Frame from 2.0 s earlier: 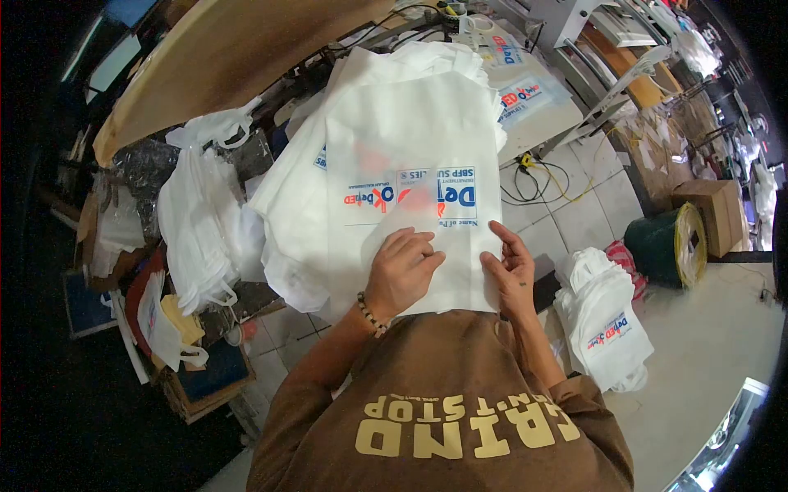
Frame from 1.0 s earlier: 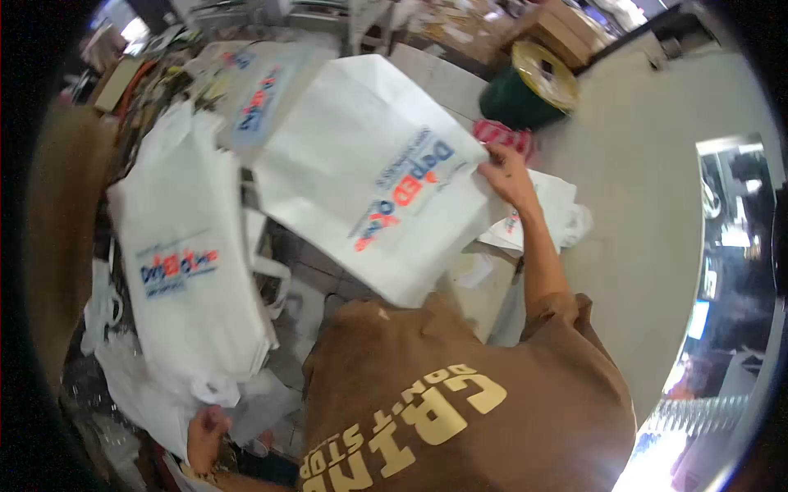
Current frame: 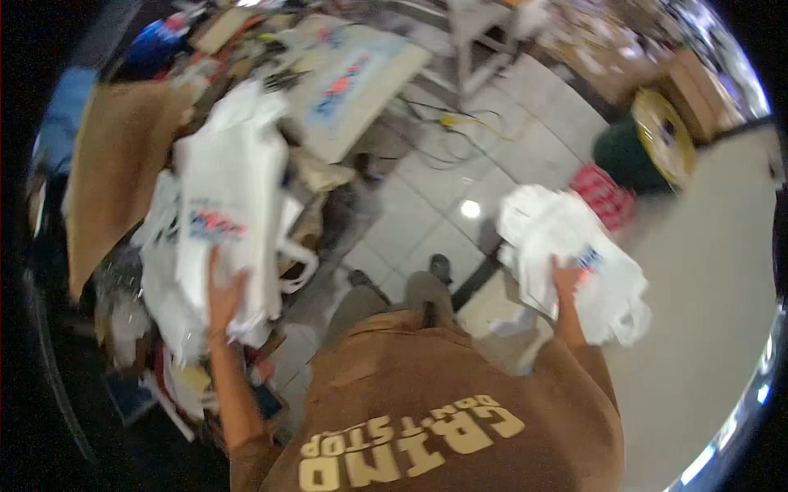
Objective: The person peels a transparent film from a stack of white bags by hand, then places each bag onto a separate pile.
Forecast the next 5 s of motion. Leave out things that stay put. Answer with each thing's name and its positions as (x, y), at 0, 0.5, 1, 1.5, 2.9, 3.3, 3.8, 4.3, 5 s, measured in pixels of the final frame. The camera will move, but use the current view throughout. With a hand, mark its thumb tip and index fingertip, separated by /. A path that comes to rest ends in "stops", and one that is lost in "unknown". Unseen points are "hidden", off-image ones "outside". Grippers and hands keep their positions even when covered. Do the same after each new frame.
white printed tote bag: (222, 221) (222, 221) (213, 229) (221, 226) (210, 232) (222, 227) (593, 211) (590, 272) (572, 275)
white printed tote bag: hidden hidden hidden hidden hidden (222, 212) (222, 212) (222, 212) (269, 210)
transparent film sheet: (218, 223) (218, 223) (209, 225) (231, 214) (156, 271) (243, 319) (380, 272) (366, 267) hidden
left hand: (242, 269)/(218, 245) (236, 244)/(234, 230) (238, 241)/(233, 232) (221, 193)/(224, 196) (131, 295)/(133, 294) (218, 338)/(217, 338) (361, 275)/(341, 278) (354, 273)/(345, 272) (222, 218)/(213, 204)
right hand: (548, 254)/(573, 253) (264, 271)/(273, 244) (256, 244)/(263, 236) (267, 241)/(274, 233) (247, 174)/(267, 162) (245, 165)/(253, 154) (611, 277)/(610, 284) (584, 312)/(587, 320) (384, 231)/(389, 228)

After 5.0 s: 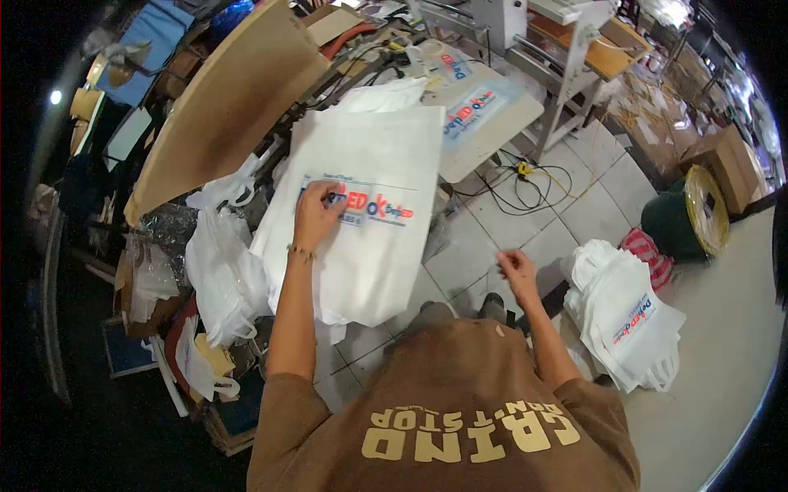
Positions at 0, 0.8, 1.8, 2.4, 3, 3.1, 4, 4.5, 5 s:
white printed tote bag: (363, 212) (379, 211) (375, 212) (373, 212) (383, 226) (380, 227) (378, 228) (376, 228) (467, 212)
transparent film sheet: (359, 203) (368, 203) (363, 201) (359, 206) (363, 226) (360, 221) (376, 219) (366, 214) (245, 226)
left hand: (345, 201)/(337, 184) (329, 194)/(324, 169) (335, 202)/(336, 197) (349, 226)/(349, 225) (371, 273)/(372, 269) (354, 248)/(353, 239) (388, 220)/(386, 217) (374, 187)/(373, 187) (201, 234)/(205, 228)
right hand: (499, 253)/(499, 252) (410, 242)/(424, 217) (417, 237)/(431, 213) (418, 238)/(431, 215) (446, 192)/(432, 195) (434, 193)/(425, 193) (423, 247)/(425, 212) (424, 248)/(426, 213) (535, 220)/(534, 206)

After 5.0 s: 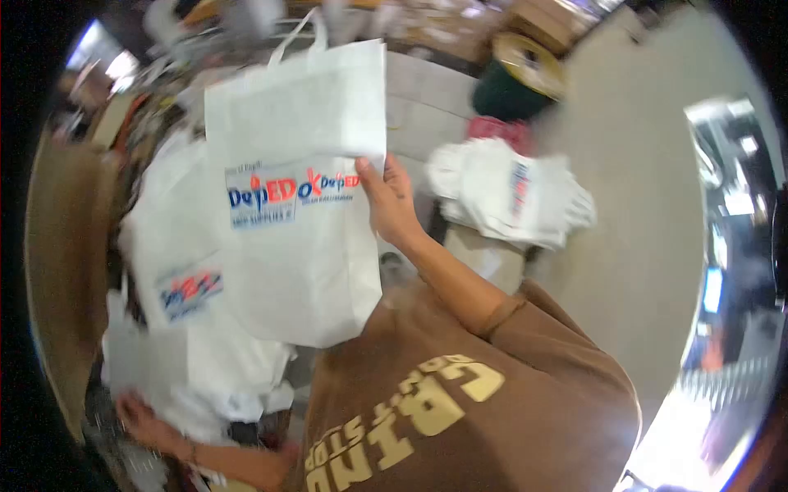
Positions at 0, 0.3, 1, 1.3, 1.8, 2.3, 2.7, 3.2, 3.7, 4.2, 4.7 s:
white printed tote bag: (298, 199) (503, 144) (516, 194) stops
white printed tote bag: (191, 289) (191, 289) (191, 289) (191, 289) (191, 289) (218, 279) (230, 277) (231, 273) (234, 273) stops
transparent film sheet: (145, 359) (167, 381) (283, 440) hidden hidden hidden hidden hidden hidden hidden hidden
transparent film sheet: (190, 293) (190, 293) (190, 293) (190, 293) (190, 293) (190, 293) (201, 284) (207, 276) (215, 274) stops
left hand: (124, 397)/(123, 388) (143, 406)/(134, 405) (282, 417)/(273, 417) (313, 428)/(306, 430) (233, 297)/(220, 284) (244, 304)/(225, 277) (239, 292)/(231, 283) (195, 263)/(196, 268) (165, 284)/(151, 274) (173, 291)/(160, 281) (168, 289)/(159, 285)
right hand: (363, 162)/(355, 151) (529, 179)/(531, 186) (509, 224)/(508, 231) (530, 228)/(519, 237) (268, 289)/(265, 269) (254, 287)/(260, 280) (252, 278)/(255, 267) (260, 286)/(251, 272) stops

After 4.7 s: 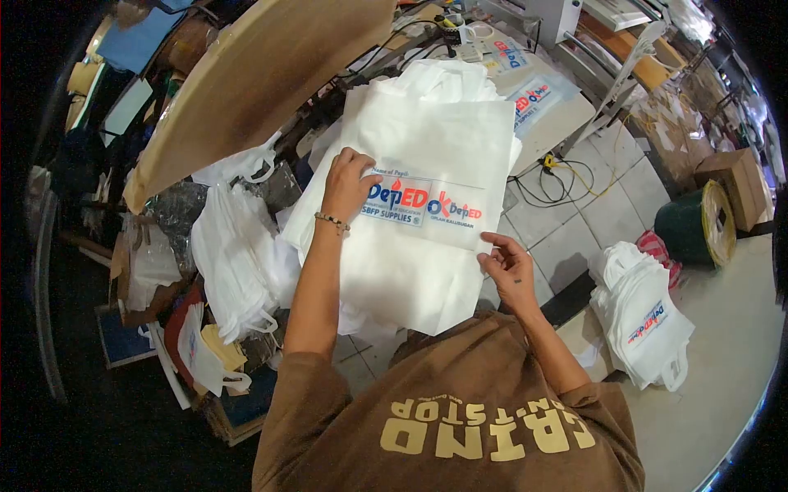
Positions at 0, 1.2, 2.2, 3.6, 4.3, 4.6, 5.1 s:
white printed tote bag: (419, 209) (424, 210) (662, 304) (645, 323) stops
transparent film sheet: (421, 200) (427, 225) (414, 357) hidden hidden hidden hidden
left hand: (376, 175)/(369, 165) (433, 271)/(437, 269) (454, 365)/(457, 359) (511, 356)/(514, 355) (484, 357)/(493, 352) (422, 346)/(424, 338) (414, 302)/(409, 300)
right hand: (481, 255)/(484, 235) (483, 254)/(484, 235) (659, 333)/(667, 342) (635, 332)/(642, 327) (645, 332)/(652, 329) (632, 290)/(630, 293) (445, 272)/(458, 263)

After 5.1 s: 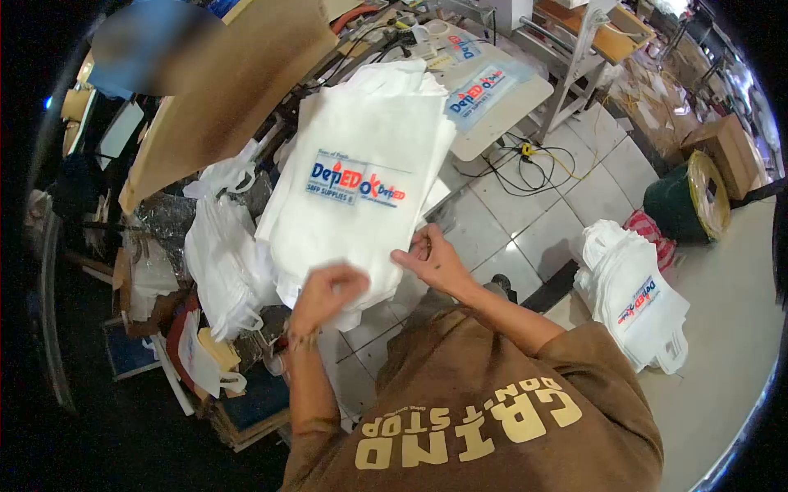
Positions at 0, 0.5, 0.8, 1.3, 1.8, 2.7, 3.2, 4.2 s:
white printed tote bag: (355, 191) (358, 194) (362, 192) (365, 192) (368, 192) (358, 191) (412, 175) (640, 308)
white printed tote bag: hidden hidden hidden hidden hidden hidden (328, 191) (401, 188)
transparent film sheet: (356, 183) (356, 183) (366, 181) (373, 176) (365, 175) (285, 159) (241, 288) hidden
left hand: (364, 282)/(362, 282) (388, 228)/(382, 205) (404, 216)/(403, 207) (380, 166)/(378, 167) (360, 138)/(357, 141) (236, 160)/(240, 160) (202, 291)/(201, 294) (372, 230)/(358, 196)
right hand: (396, 254)/(412, 245) (417, 233)/(424, 219) (424, 230)/(425, 211) (426, 233)/(428, 212) (427, 234)/(430, 213) (428, 189)/(440, 189) (497, 172)/(497, 165) (621, 325)/(617, 335)

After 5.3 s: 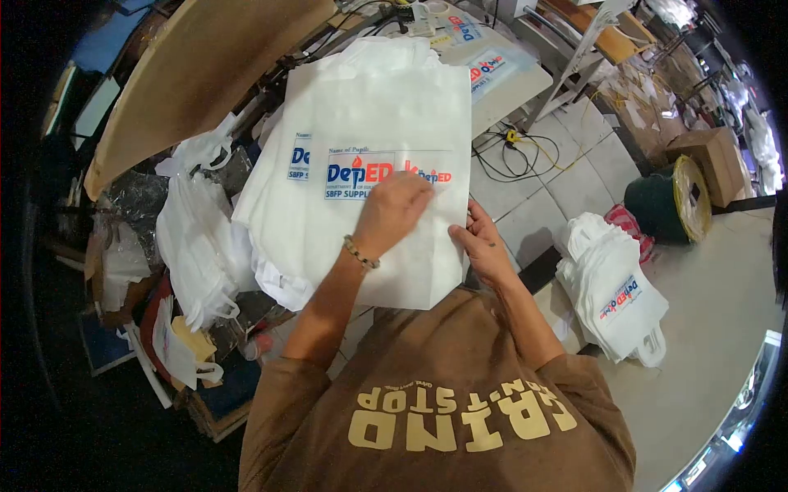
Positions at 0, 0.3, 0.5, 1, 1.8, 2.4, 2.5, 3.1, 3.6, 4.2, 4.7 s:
white printed tote bag: (388, 187) (389, 189) (388, 191) (385, 187) (489, 172) (635, 294) (624, 299) (620, 294) stops
white printed tote bag: (289, 178) (289, 178) (289, 178) (289, 178) (289, 178) (289, 178) (289, 178) (289, 178) (289, 178) (327, 171) (331, 165)
transparent film sheet: (388, 176) (383, 172) (362, 165) (326, 159) (203, 287) hidden hidden hidden hidden hidden hidden
left hand: (429, 192)/(426, 185) (382, 140)/(381, 146) (362, 124)/(361, 129) (310, 104)/(309, 109) (174, 273)/(172, 274) (290, 334)/(287, 331) (310, 347)/(307, 346) (356, 289)/(353, 289) (387, 194)/(382, 179) (356, 142)/(352, 146) (335, 112)/(334, 112)
right hand: (451, 225)/(449, 201) (453, 226)/(452, 198) (454, 226)/(453, 198) (454, 226)/(453, 200) (553, 180)/(554, 170) (627, 323)/(620, 333) (613, 322)/(608, 330) (574, 244)/(570, 244) (407, 207)/(422, 187) (390, 208)/(418, 186) (411, 207)/(422, 203)

